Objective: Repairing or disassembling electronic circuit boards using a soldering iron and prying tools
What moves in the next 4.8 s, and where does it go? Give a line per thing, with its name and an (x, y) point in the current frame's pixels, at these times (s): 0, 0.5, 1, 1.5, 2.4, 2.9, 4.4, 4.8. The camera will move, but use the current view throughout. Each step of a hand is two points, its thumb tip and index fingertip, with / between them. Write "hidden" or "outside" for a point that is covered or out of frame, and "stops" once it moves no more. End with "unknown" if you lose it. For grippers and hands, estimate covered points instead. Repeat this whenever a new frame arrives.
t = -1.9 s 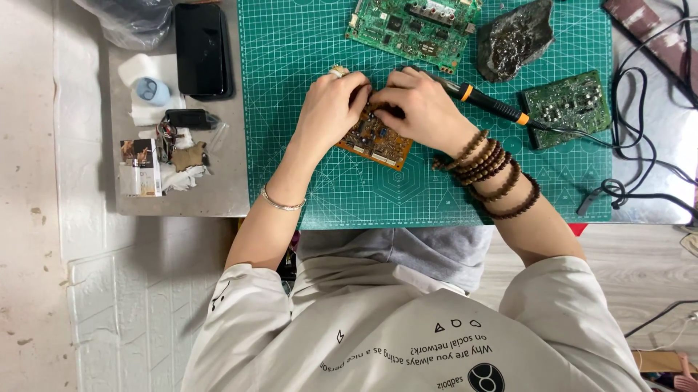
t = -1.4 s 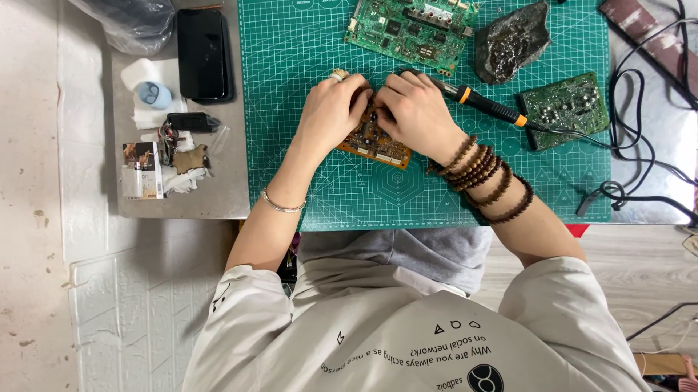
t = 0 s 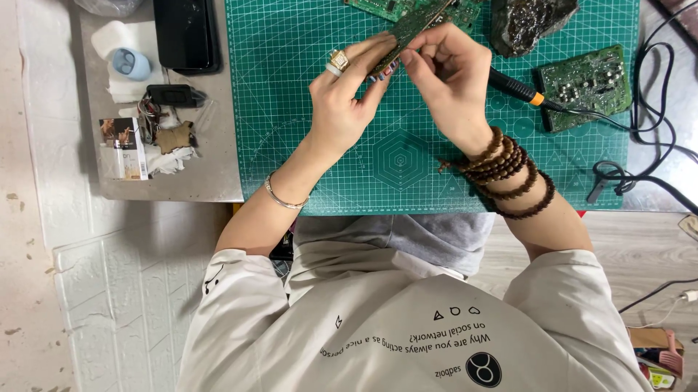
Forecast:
orange circuit board with green underside: (412, 29) (408, 35) (394, 26) (399, 39) (414, 31) (413, 28) (416, 32) (420, 30)
left hand: (390, 64)/(392, 43) (381, 63)/(396, 44) (378, 55)/(383, 34) (382, 58)/(389, 38) (385, 63)/(396, 39) stops
right hand: (403, 51)/(410, 54) (409, 51)/(410, 63) (398, 58)/(410, 51) (403, 47)/(408, 47) (404, 50)/(410, 56) (406, 52)/(409, 56) (409, 54)/(414, 62) (409, 53)/(406, 69)

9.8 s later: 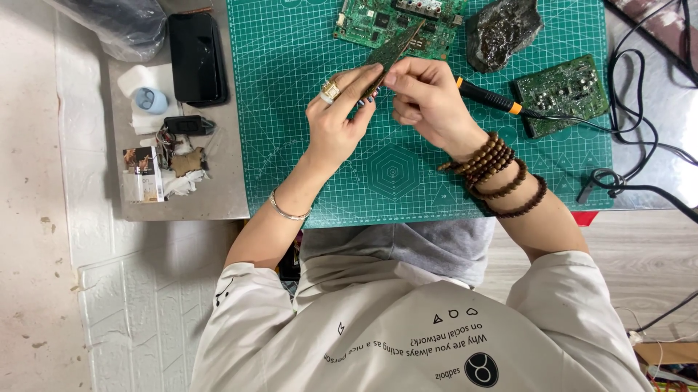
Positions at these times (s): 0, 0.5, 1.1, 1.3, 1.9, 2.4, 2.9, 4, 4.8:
orange circuit board with green underside: (393, 53) (394, 58) (391, 57) (391, 57) (392, 60) (390, 58) (380, 67) (390, 64) (390, 59)
left hand: (370, 88)/(377, 69) (370, 88)/(378, 68) (371, 86)/(375, 66) (371, 86)/(378, 66) (371, 85)/(376, 65) (370, 89)/(382, 72) (384, 98)/(391, 98) (386, 92)/(385, 70) (382, 92)/(388, 74)
right hand: (386, 76)/(385, 85) (388, 77)/(393, 81) (387, 72)/(386, 86) (387, 75)/(385, 80) (383, 73)/(391, 79) (387, 77)/(392, 84) (392, 89)/(411, 104) (391, 75)/(395, 79) (391, 77)/(407, 94)

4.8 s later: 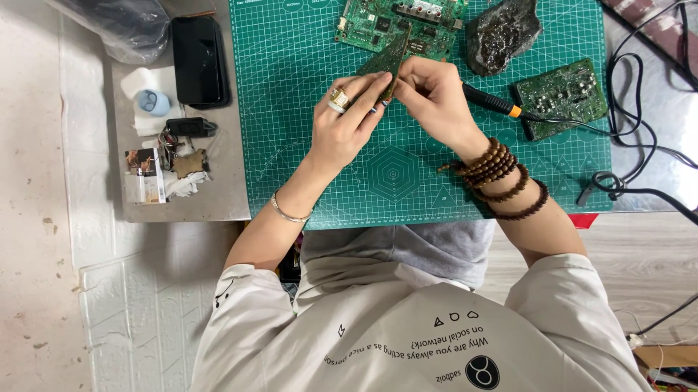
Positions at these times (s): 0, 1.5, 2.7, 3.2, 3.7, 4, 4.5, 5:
orange circuit board with green underside: (388, 63) (389, 77) (390, 68) (387, 71) (391, 71) (392, 71) (388, 78) (382, 77)
left hand: (380, 96)/(386, 78) (374, 93)/(382, 72) (372, 96)/(381, 78) (369, 89)/(376, 72) (373, 92)/(381, 76) (373, 93)/(384, 76) (373, 95)/(381, 76) (368, 88)/(373, 68)
right hand: (390, 81)/(406, 98) (391, 83)/(399, 96) (389, 82)/(394, 99) (387, 81)/(392, 81) (391, 84)/(394, 88) (392, 85)/(393, 89) (390, 85)/(394, 96) (392, 79)/(394, 90)

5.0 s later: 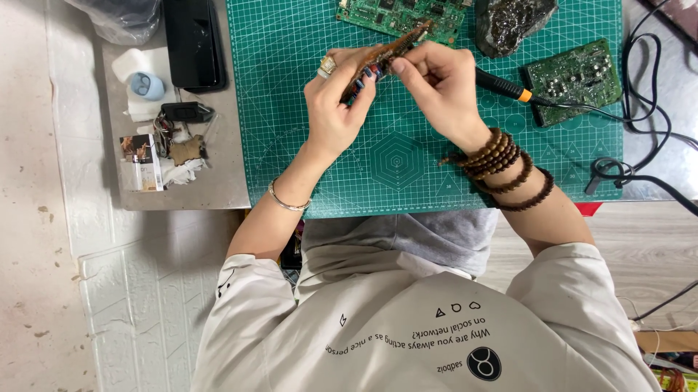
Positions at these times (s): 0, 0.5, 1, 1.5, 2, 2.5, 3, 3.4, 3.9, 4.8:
orange circuit board with green underside: (385, 59) (385, 58) (394, 72) (392, 78) (391, 73) (387, 63) (384, 64) (384, 62) (393, 59) (399, 62)
left hand: (371, 70)/(376, 49) (367, 69)/(374, 49) (379, 70)/(384, 60) (376, 70)/(384, 66) (373, 70)/(380, 59) (373, 72)/(377, 63) (373, 74)/(380, 61) (375, 76)/(382, 61) (378, 79)/(384, 62) (380, 82)/(387, 66)

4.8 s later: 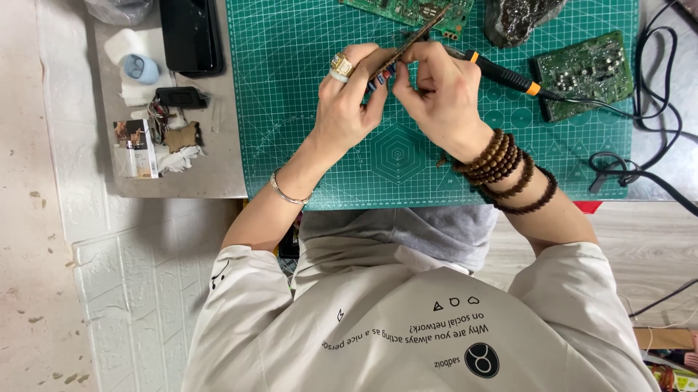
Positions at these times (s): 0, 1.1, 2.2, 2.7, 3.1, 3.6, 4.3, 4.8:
orange circuit board with green underside: (404, 49) (400, 52) (369, 44) (366, 36) (364, 41) (376, 46) (380, 51) (382, 55)
left hand: (383, 70)/(391, 53) (383, 70)/(391, 53) (349, 39)/(353, 52) (344, 34)/(349, 44) (345, 36)/(343, 57) (366, 51)/(370, 40) (368, 58)/(371, 41) (374, 63)/(377, 44)
right hand: (401, 62)/(408, 64) (402, 58)/(409, 64) (407, 57)/(407, 57) (407, 53)/(412, 61) (417, 34)/(422, 44) (394, 59)/(381, 43) (396, 50)/(399, 53) (396, 54)/(400, 58)

